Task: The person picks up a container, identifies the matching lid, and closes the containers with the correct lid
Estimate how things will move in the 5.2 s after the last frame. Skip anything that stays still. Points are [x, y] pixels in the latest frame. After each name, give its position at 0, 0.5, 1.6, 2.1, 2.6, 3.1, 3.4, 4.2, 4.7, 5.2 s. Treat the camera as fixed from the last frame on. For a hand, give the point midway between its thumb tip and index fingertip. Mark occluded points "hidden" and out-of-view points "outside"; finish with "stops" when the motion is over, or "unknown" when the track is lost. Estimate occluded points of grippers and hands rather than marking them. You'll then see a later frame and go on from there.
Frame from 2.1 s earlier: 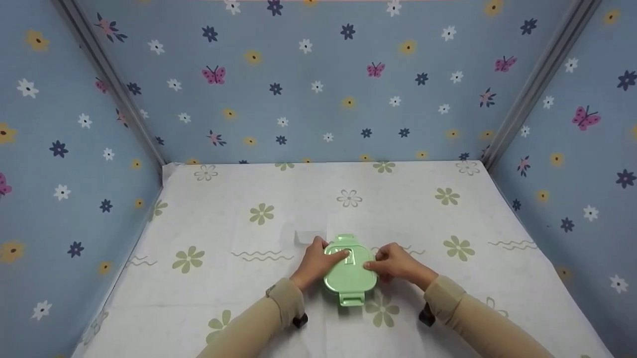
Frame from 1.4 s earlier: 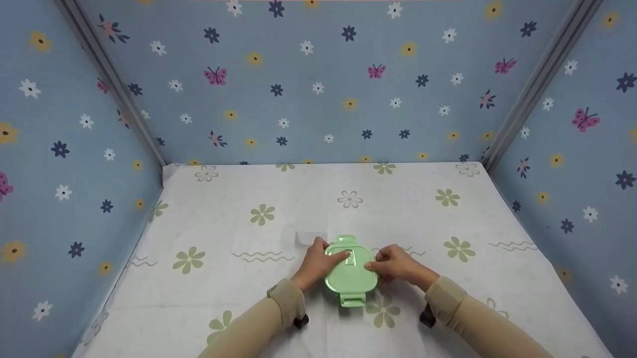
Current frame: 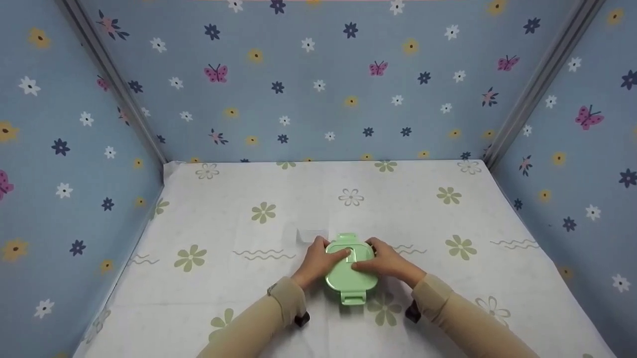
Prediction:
left hand: [334, 244] [334, 244] [325, 247] [316, 253] [313, 259] [317, 264] stops

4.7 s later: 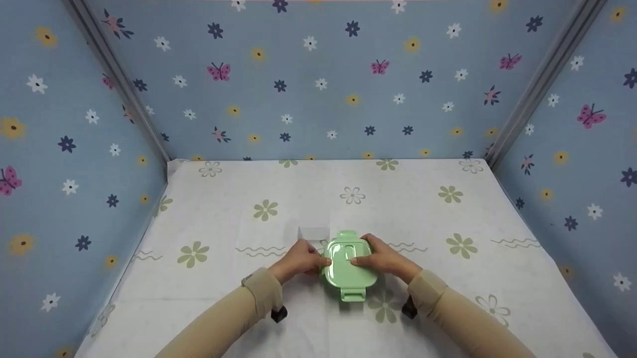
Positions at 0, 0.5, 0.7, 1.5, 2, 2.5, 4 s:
right hand: [347, 248] [347, 248] [347, 248] [347, 248] [348, 246] [354, 236] [359, 240]

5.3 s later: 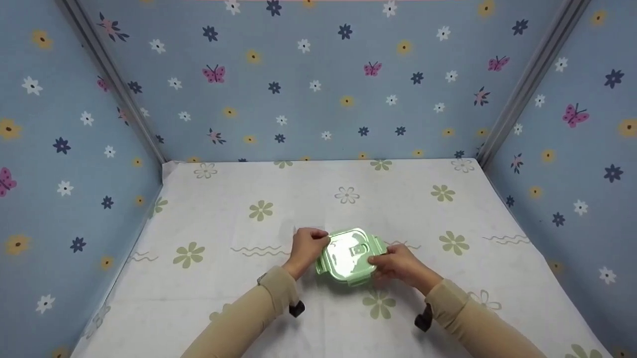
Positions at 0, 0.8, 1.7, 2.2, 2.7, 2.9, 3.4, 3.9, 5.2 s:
left hand: [322, 233] [329, 232] [324, 242] [320, 251] [321, 253] [321, 254] [326, 250] stops

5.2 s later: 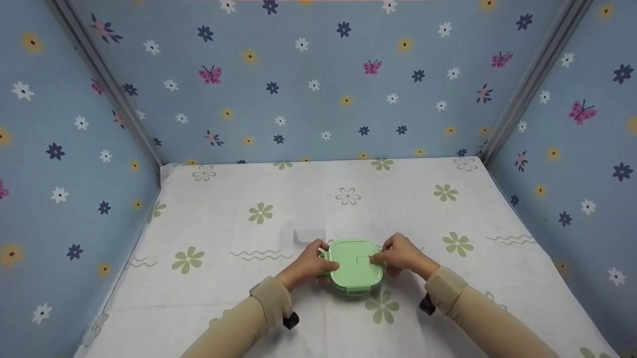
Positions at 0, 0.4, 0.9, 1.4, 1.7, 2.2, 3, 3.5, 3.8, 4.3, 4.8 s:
left hand: [329, 254] [329, 254] [329, 254] [329, 254] [329, 254] [328, 254] [317, 258] [320, 265] stops
right hand: [370, 258] [371, 257] [369, 257] [368, 256] [369, 257] [367, 256] [359, 248] stops

